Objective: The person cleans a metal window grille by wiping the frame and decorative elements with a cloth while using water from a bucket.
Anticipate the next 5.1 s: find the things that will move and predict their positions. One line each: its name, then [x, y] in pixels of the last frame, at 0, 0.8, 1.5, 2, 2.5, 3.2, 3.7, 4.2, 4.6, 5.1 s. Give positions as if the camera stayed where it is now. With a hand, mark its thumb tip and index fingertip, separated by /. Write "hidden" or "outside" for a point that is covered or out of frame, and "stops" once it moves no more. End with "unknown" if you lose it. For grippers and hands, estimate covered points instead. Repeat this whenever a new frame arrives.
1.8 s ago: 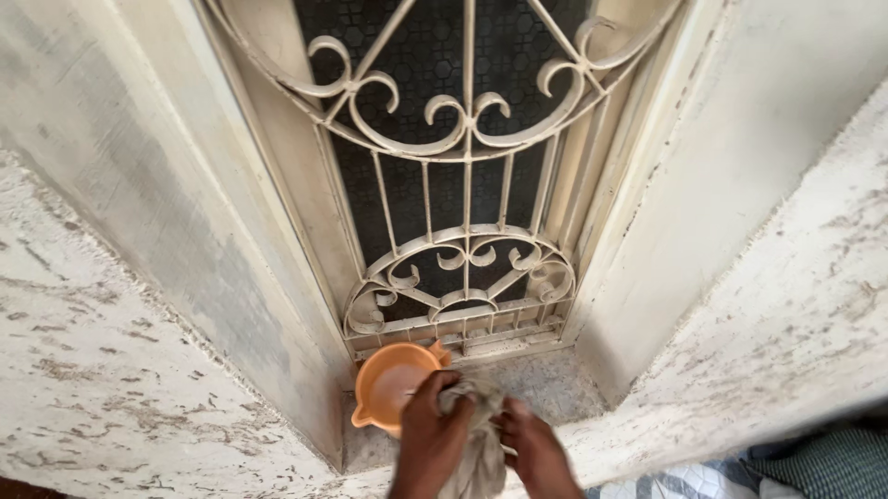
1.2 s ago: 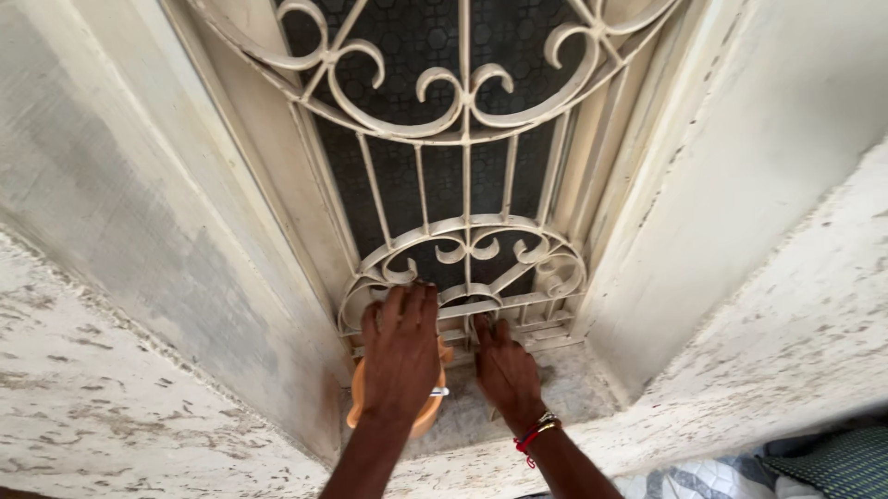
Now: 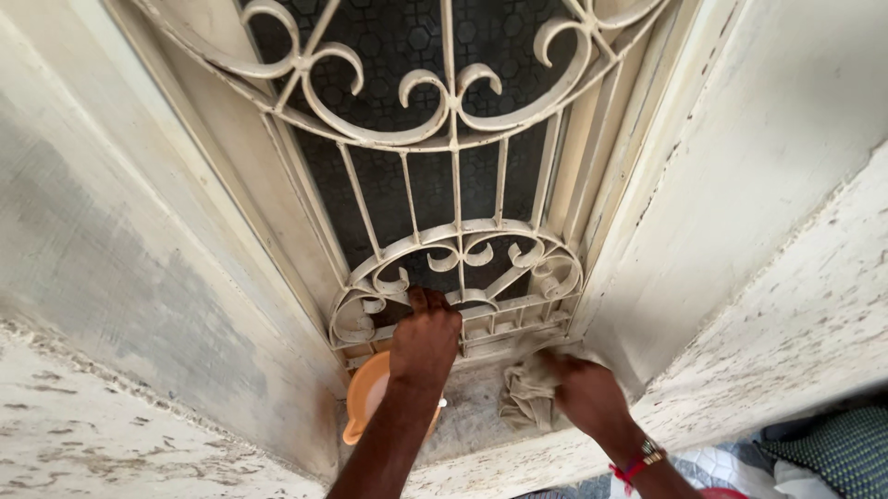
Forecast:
grey-beige cleaning cloth: [534, 388] [552, 353] [574, 329] [575, 362] [557, 349] [576, 314] [603, 300] [554, 272] [544, 153] [522, 249]
left hand: [444, 332]/[442, 328] [447, 329]/[442, 325] [448, 336]/[442, 328] [441, 326]/[435, 316] [448, 336]/[442, 330] [442, 346]/[439, 326] [438, 347]/[430, 331] [442, 331]/[435, 321] [442, 356]/[441, 356] [392, 326]/[396, 317]
right hand: [567, 378]/[539, 341] [547, 357]/[540, 316] [564, 338]/[557, 304] [579, 386]/[568, 343] [556, 347]/[560, 315] [561, 334]/[566, 291] [598, 331]/[582, 279] [528, 284]/[572, 237] [516, 216]/[490, 167] [506, 281]/[521, 282]

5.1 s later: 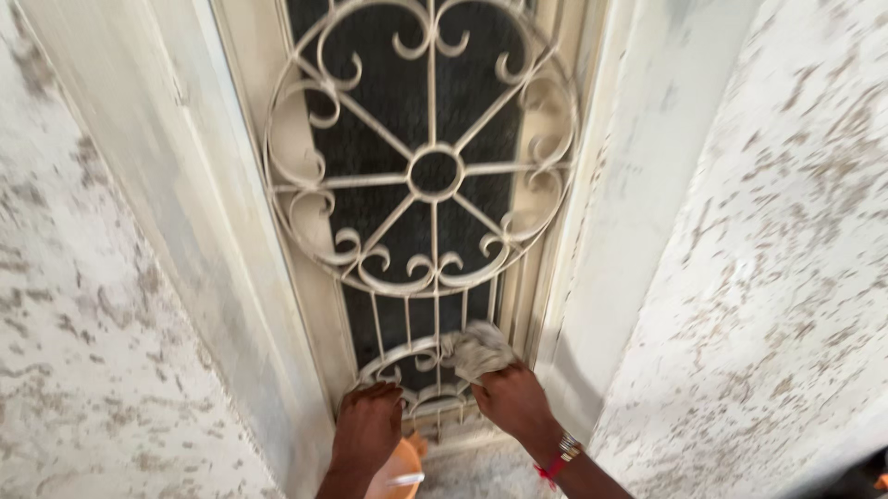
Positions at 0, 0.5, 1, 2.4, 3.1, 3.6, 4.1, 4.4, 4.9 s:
grey-beige cleaning cloth: [480, 352] [573, 195] [580, 273] outside outside outside outside outside outside
left hand: [394, 404]/[397, 398] [429, 273]/[422, 221] [428, 271]/[410, 212] [416, 269]/[393, 218] [397, 237]/[391, 222] [427, 116]/[399, 58] outside outside outside
right hand: [470, 373]/[479, 373] [538, 229]/[544, 199] [563, 294]/[564, 292] [589, 33]/outside outside outside outside outside outside

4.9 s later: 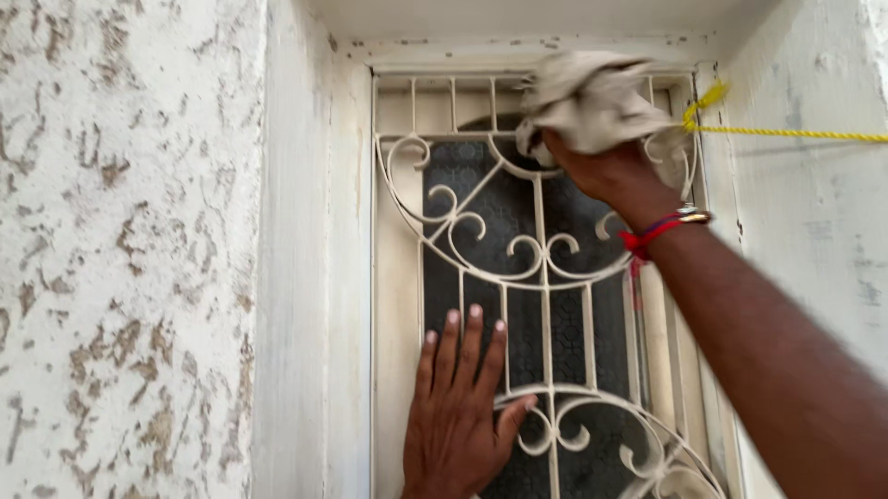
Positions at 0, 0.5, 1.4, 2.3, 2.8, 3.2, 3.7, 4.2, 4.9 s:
grey-beige cleaning cloth: [590, 101] [574, 198] [507, 123] [561, 135] [510, 159] [628, 171] [562, 270] [555, 280] [549, 278]
left hand: [531, 392]/[493, 322] [561, 171]/[538, 176] [463, 254]/[428, 199] [458, 255]/[427, 211] stops
right hand: [540, 147]/[534, 132] [528, 259]/[529, 261] [473, 127]/[504, 78] [561, 102]/[583, 100] [528, 194]/[507, 136] [664, 144]/[686, 132] [546, 144]/[550, 130] [504, 180]/[506, 145] [526, 105]/[525, 120]

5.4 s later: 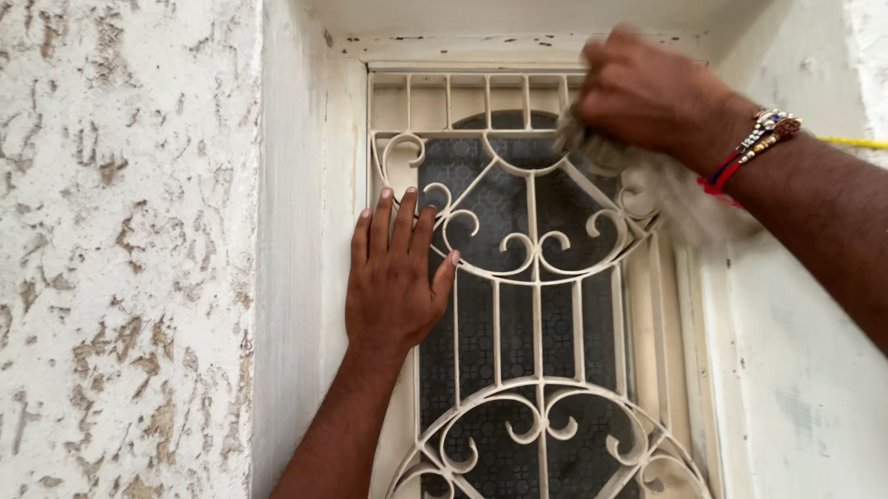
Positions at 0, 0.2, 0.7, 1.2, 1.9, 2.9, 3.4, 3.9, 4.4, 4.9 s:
grey-beige cleaning cloth: [645, 173] [590, 129] [546, 235] [533, 229] [542, 225] [414, 231] [452, 187] [416, 214] [422, 252] [454, 214]
left hand: [454, 253]/[426, 206] [454, 255]/[427, 208] [451, 255]/[421, 208] [452, 255]/[424, 208] [450, 258]/[422, 210] [436, 263]/[429, 226] [435, 260]/[410, 224] [437, 260]/[418, 224] [435, 261]/[412, 220] [429, 263]/[403, 209]
right hand: [614, 113]/[610, 105] [583, 122]/[582, 102] [532, 119]/[515, 93] [505, 140]/[503, 140] [529, 113]/[521, 98] [405, 133]/[392, 132] [416, 55]/[419, 49] [392, 137]/[402, 122] [427, 169]/[414, 146] [418, 144]/[434, 119]

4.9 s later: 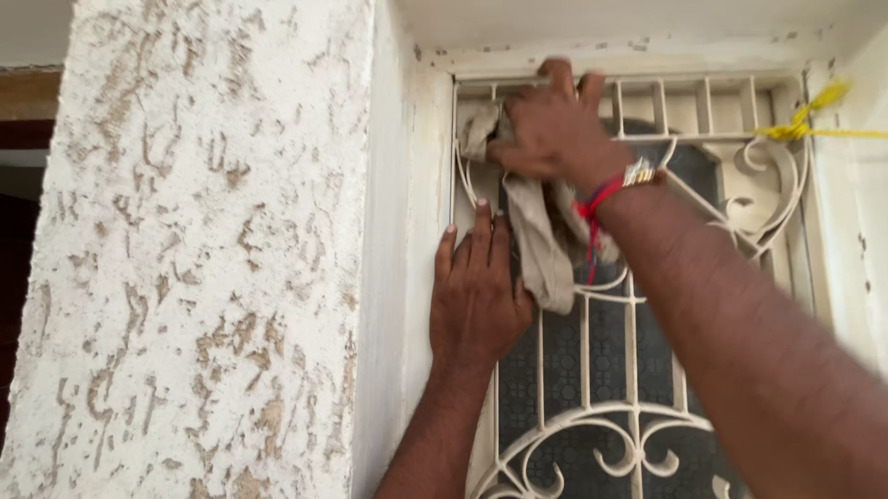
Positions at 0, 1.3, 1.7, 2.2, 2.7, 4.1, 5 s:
grey-beige cleaning cloth: [538, 222] [590, 200] [584, 211] [596, 194] [595, 203] [606, 186] [634, 190]
right hand: [504, 151]/[521, 125] [563, 107]/[544, 97] [569, 165]/[554, 137] [543, 145]/[541, 122] [571, 132]/[562, 135] [588, 120]/[586, 109] [643, 109]/[630, 109]

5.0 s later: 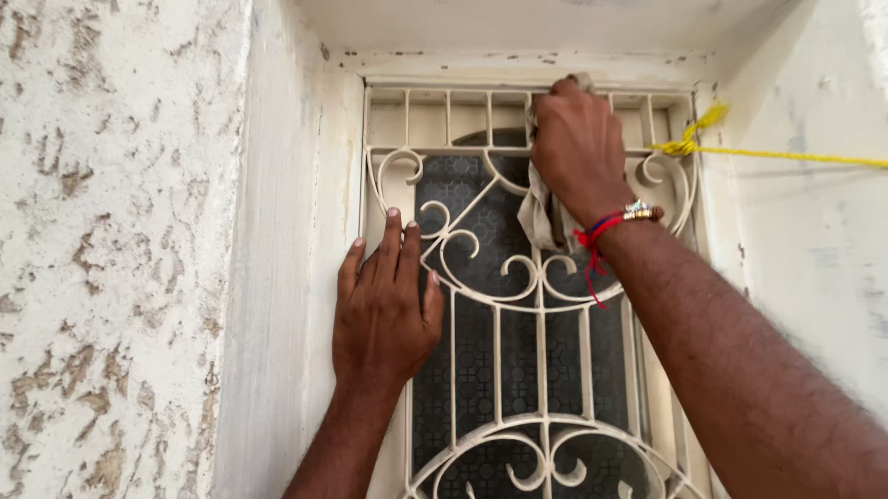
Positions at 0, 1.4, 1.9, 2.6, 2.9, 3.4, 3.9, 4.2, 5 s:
grey-beige cleaning cloth: [548, 201] [697, 200] [632, 195] [685, 178] [716, 208] [709, 372] [622, 200] [675, 252] [583, 178]
right hand: [553, 122]/[542, 122] [642, 157]/[629, 138] [626, 140]/[620, 134] [690, 176]/[692, 140] [696, 236]/[675, 200] [699, 355]/[718, 323] [625, 225]/[598, 168] [634, 203]/[614, 169] [559, 112]/[551, 114]

